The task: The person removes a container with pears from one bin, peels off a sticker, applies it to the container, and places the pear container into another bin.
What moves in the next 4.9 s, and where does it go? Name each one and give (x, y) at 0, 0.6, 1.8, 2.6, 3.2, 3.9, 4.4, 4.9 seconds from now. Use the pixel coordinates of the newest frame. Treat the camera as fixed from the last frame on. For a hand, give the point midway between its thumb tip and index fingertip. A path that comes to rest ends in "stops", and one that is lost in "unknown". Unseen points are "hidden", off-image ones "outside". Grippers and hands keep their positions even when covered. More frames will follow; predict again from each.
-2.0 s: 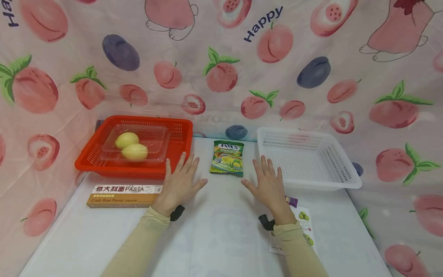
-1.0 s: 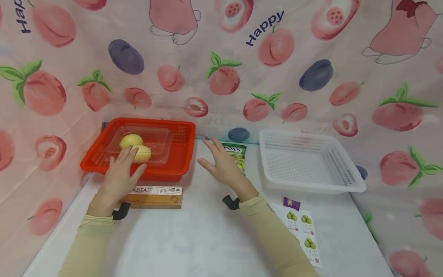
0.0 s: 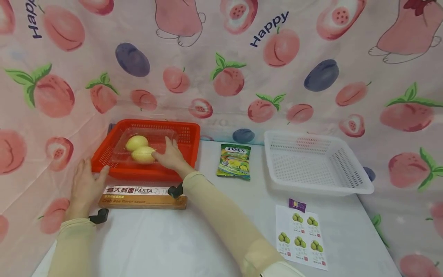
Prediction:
clear plastic container with pears: (144, 147) (145, 147) (146, 145) (146, 138) (169, 133) (219, 156) (233, 184) (232, 198)
right hand: (162, 144) (168, 146) (171, 144) (177, 136) (203, 132) (255, 156) (269, 185) (268, 202)

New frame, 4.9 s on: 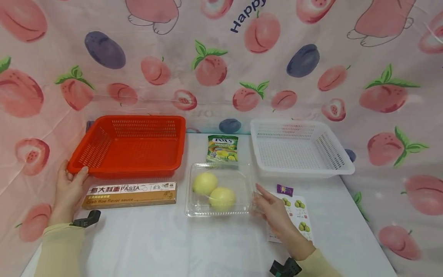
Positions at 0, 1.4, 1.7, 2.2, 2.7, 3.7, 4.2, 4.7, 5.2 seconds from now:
pear label sticker: (285, 206) (285, 206) (285, 206) (285, 206) (286, 205) (287, 205) (281, 189) (251, 177) (227, 176)
left hand: (81, 161) (118, 164) (153, 175) (179, 189) (187, 194) (191, 197) (185, 189) (193, 174) (213, 173)
right hand: (256, 191) (292, 198) (292, 200) (288, 202) (290, 200) (294, 199) (287, 183) (257, 170) (233, 170)

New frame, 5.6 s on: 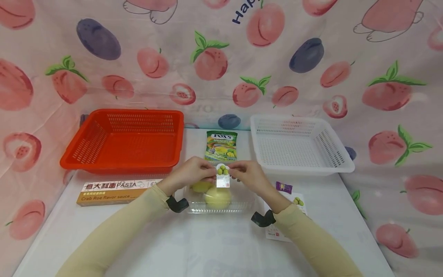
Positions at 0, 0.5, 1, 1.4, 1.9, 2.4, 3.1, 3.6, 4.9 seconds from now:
left hand: (218, 174) (217, 175) (216, 178) (216, 180) (219, 180) (208, 176) (185, 188) (188, 191) (192, 187)
right hand: (229, 169) (227, 171) (227, 173) (226, 173) (225, 175) (240, 169) (347, 149) (358, 160) (349, 161)

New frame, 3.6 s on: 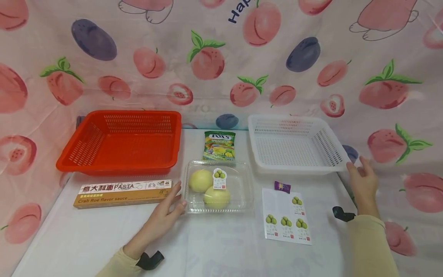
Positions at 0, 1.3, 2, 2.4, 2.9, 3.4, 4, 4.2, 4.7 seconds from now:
clear plastic container with pears: (219, 188) (219, 187) (218, 187) (221, 186) (226, 172) (246, 142) (272, 126) (279, 124) (294, 130)
pear label sticker: (219, 178) (220, 178) (218, 178) (221, 177) (227, 162) (247, 132) (272, 116) (279, 113) (295, 119)
left hand: (185, 192) (190, 188) (188, 189) (188, 188) (191, 172) (212, 140) (240, 126) (250, 121) (267, 129)
right hand: (356, 159) (347, 160) stops

